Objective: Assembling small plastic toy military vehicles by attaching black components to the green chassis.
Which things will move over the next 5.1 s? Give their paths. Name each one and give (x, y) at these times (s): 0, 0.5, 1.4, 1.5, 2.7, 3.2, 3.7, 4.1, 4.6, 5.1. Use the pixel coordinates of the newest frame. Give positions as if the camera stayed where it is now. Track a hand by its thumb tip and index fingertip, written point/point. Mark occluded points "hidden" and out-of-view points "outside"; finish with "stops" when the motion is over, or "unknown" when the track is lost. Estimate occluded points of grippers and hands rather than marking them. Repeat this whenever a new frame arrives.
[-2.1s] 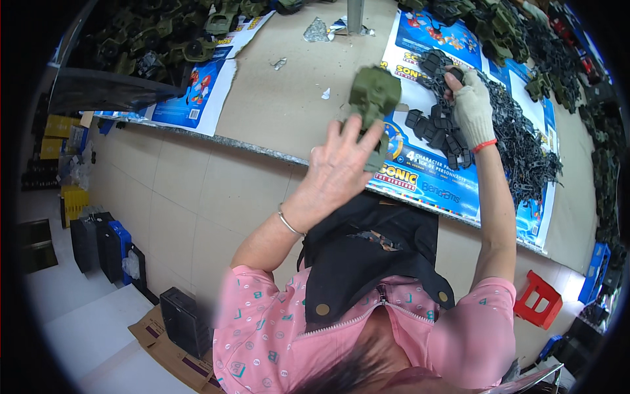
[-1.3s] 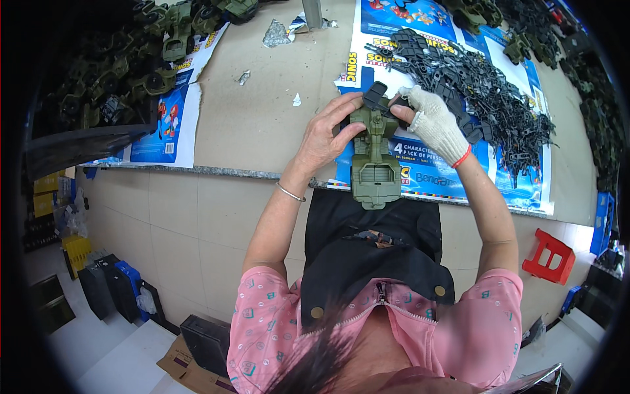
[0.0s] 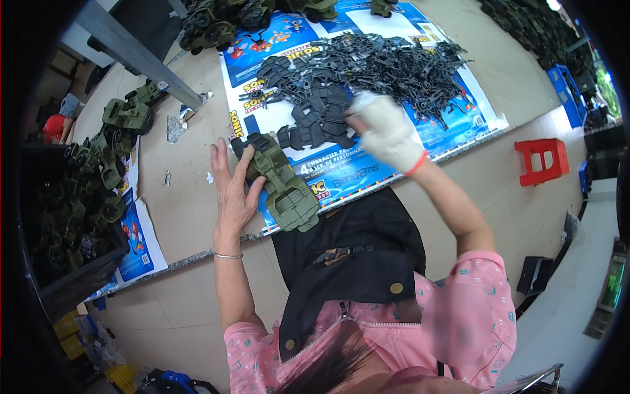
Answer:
green toy vehicle chassis: (281, 182) (290, 178) (303, 175) (299, 177) (289, 196) (258, 71) (243, 47) (243, 47) (243, 47) (267, 41)
green toy vehicle chassis: (126, 115) (126, 115) (126, 115) (126, 115) (126, 115) (126, 115) (128, 108) (121, 144) (264, 164) (264, 164)
black plastic backpack piece: (247, 143) (260, 136) (267, 134) (264, 135) hidden hidden hidden hidden hidden hidden
small black toy gun piece: hidden hidden (302, 132) (284, 137) hidden hidden hidden hidden hidden hidden
left hand: (259, 176)/(250, 147) (267, 176)/(255, 145) (276, 174)/(261, 147) (276, 173)/(260, 147) (290, 178)/(258, 152) (213, 102)/(177, 94) (145, 103)/(125, 117) (135, 151)/(128, 155) (244, 164)/(222, 143) (252, 57)/(248, 45)
right hand: (351, 120)/(351, 114) (358, 75)/(357, 67) (309, 134)/(299, 125) (294, 138)/(286, 131) (253, 192)/(235, 166) (290, 89)/(295, 51) (293, 53)/(295, 40) (284, 86)/(281, 73) (303, 56)/(294, 49) (412, 129)/(404, 119)

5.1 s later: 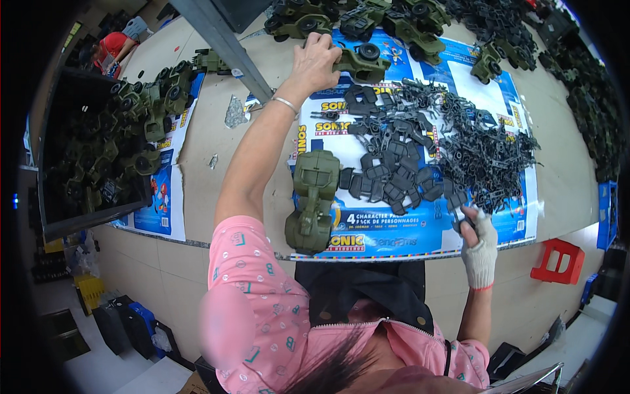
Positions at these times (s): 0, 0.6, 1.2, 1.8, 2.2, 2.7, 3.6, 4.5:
green toy vehicle chassis: (313, 200) (309, 204) (313, 213) (312, 221) (326, 217) stops
black plastic backpack piece: (461, 220) (408, 210) (391, 159) (376, 163) (318, 164) (309, 170) stops
left hand: (335, 71)/(334, 56) (310, 182)/(313, 144) (296, 239)/(274, 223) (313, 256)/(289, 222) (310, 201)/(300, 168) (311, 203)/(297, 169) stops
right hand: (461, 222)/(458, 206) (412, 220)/(410, 215) (383, 174)/(382, 168) (367, 160)/(367, 155) (329, 171)/(337, 154) (326, 178)/(333, 166) (457, 178)/(457, 173) (448, 167)/(454, 157)

